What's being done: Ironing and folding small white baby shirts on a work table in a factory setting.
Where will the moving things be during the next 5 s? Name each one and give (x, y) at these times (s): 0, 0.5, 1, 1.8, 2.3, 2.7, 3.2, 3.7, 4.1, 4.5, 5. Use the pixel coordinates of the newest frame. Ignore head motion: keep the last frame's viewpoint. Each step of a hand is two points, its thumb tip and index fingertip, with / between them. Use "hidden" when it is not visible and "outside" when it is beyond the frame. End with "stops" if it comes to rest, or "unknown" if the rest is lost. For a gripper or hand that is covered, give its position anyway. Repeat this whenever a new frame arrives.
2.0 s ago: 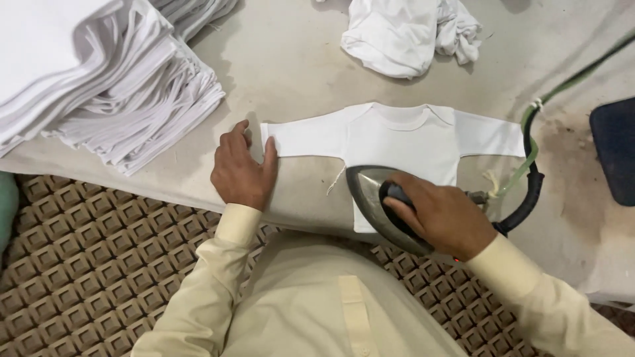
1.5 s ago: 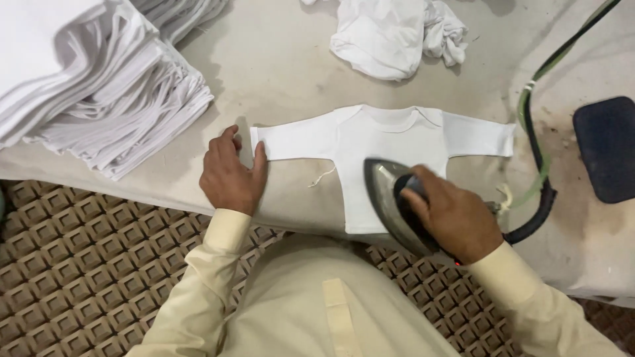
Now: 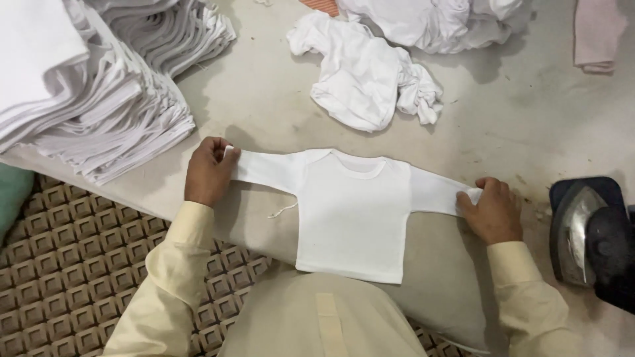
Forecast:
white baby shirt: (352, 213) (190, 183) outside (8, 46) stops
white baby shirt: (357, 77) (357, 77) (357, 77) (357, 77) (361, 78) (348, 149) (331, 215) (322, 224) (342, 212) (364, 190) (362, 218)
left hand: (236, 152)/(230, 152) outside outside (169, 216)/(172, 210) (249, 258)/(255, 251) (306, 186)/(308, 167) (279, 243)/(281, 218) (250, 232)/(254, 204) (226, 210)/(238, 211) (247, 157)/(268, 145) (301, 268)/(310, 248)
right hand: (463, 195)/(478, 185) (399, 128)/(402, 127) outside (319, 130)/(320, 128) (383, 90)/(394, 75) (427, 137)/(438, 108) (343, 261)/(358, 265) (361, 279)/(366, 268) (419, 281)/(415, 306) (458, 246)/(457, 221) (404, 296)/(396, 274)

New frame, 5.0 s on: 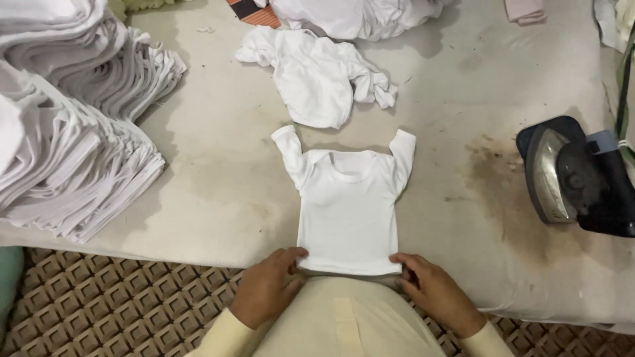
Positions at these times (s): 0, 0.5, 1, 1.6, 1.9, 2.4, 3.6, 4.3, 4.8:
left hand: (297, 273)/(303, 252) (245, 160)/(237, 165) (245, 170)/(241, 180) (242, 181)/(220, 168) (242, 198)/(213, 176) (334, 188)/(312, 155) (367, 159)/(365, 155) (368, 157)/(363, 150) (392, 171)/(387, 147)
right hand: (403, 275)/(392, 256) (457, 162)/(464, 145) (321, 166)/(314, 153) (324, 173)/(314, 164) (332, 182)/(322, 176) (306, 280)/(314, 277) (453, 168)/(463, 155) (463, 168)/(461, 153) (457, 169)/(458, 154)

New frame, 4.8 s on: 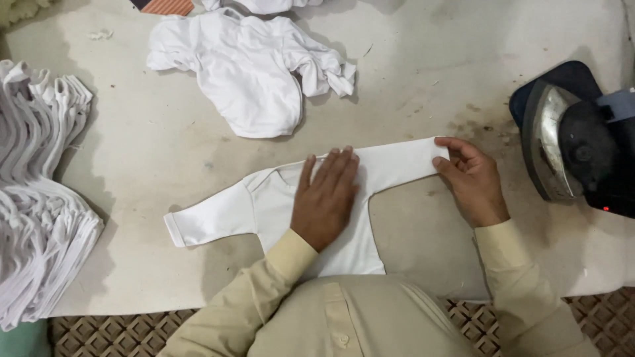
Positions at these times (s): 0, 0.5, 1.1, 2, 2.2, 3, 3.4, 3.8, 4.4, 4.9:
steam iron: (573, 147) (573, 147) (532, 153) (292, 189) (263, 194) (147, 316) (204, 283) (168, 342) (292, 268) (326, 352)
white baby shirt: (317, 213) (318, 219) (318, 219) (316, 228) (309, 231) stops
left hand: (358, 182)/(348, 153) (373, 194)/(351, 152) (369, 195)/(347, 151) (185, 232)/(175, 216) (174, 241)/(161, 218) (140, 255)/(120, 254) (172, 244)/(169, 235) (173, 249)/(163, 232) (171, 250)/(163, 235) (177, 248)/(169, 234)
right hand: (437, 162)/(437, 141) (392, 178)/(420, 139) (538, 160)/(554, 125) (298, 192)/(292, 161) (271, 204)/(261, 175) (179, 274)/(188, 241) (233, 207)/(261, 183) (224, 238)/(245, 218) (331, 174)/(361, 169) (361, 253)/(371, 233)

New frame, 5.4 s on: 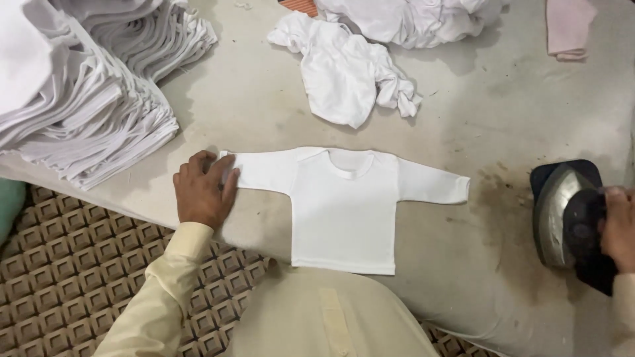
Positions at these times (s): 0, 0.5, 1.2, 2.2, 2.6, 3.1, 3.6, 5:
steam iron: (577, 223) (561, 216) stops
white baby shirt: (344, 210) (325, 205) outside (26, 71) stops
white baby shirt: (340, 71) (340, 71) (340, 71) (343, 64) outside (319, 180) (300, 211) (307, 242)
left hand: (234, 171)/(230, 159) (171, 150)/(164, 151) outside (159, 223)/(163, 214) (187, 252)/(193, 244) (247, 216)/(257, 205) (244, 240)/(248, 232) (222, 216)/(227, 236)
right hand: (614, 188)/(606, 209) (396, 179)/(395, 160) unknown

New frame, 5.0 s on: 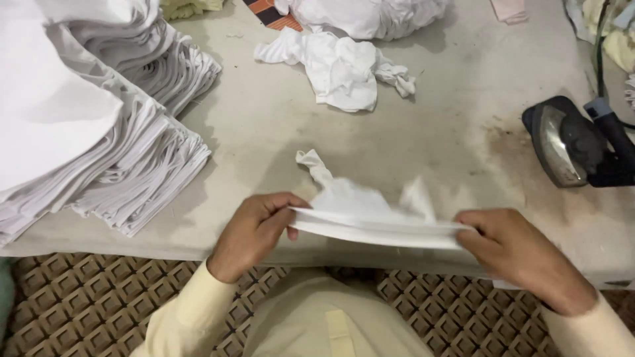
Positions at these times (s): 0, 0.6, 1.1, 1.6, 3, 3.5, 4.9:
white baby shirt: (372, 213) (401, 128) (389, 177) (377, 182) (372, 181) (379, 185) (383, 184)
left hand: (294, 207)/(303, 224) (344, 180)/(349, 167) (324, 139)/(312, 129) (287, 165)/(276, 174) (283, 173)/(246, 151) (367, 172)/(346, 141) (393, 133)/(391, 135)
right hand: (455, 220)/(448, 239) (460, 172)/(450, 161) (423, 145)/(416, 129) (423, 158)/(417, 150) (360, 168)/(355, 164) (352, 244)/(350, 238) (466, 144)/(473, 131)

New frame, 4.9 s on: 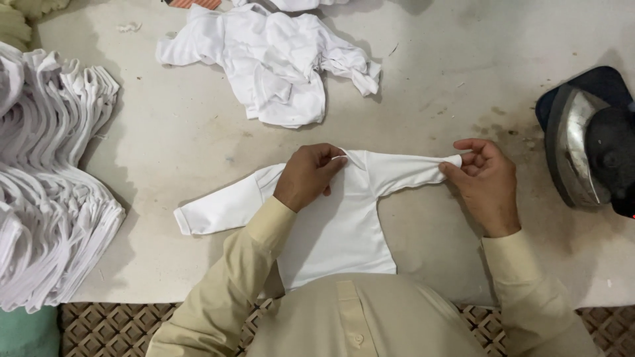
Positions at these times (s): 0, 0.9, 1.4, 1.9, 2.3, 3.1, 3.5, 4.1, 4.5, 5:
steam iron: (595, 149) (595, 149) (595, 149) (599, 149) (440, 172) (325, 172) (295, 178) (219, 220) (303, 231) (282, 224)
white baby shirt: (335, 218) (329, 207) (324, 213) (324, 213) (324, 213) (324, 213) (327, 220) (313, 232) stops
left hand: (341, 162)/(343, 158) (356, 163)/(358, 145) (382, 184)/(362, 144) (381, 185)/(363, 145) (366, 185)/(351, 148) (211, 213)/(176, 199) (190, 222)/(179, 204) (150, 236)/(138, 231) (180, 228)/(140, 224) (179, 230)/(140, 225)
right hand: (441, 166)/(455, 145) (447, 154)/(445, 141) (394, 173)/(416, 138) (617, 109)/outside (443, 181)/(440, 150) (307, 182)/(303, 150) (272, 200)/(261, 171) (169, 242)/(177, 211) (267, 244)/(287, 210) (228, 230)/(253, 202)

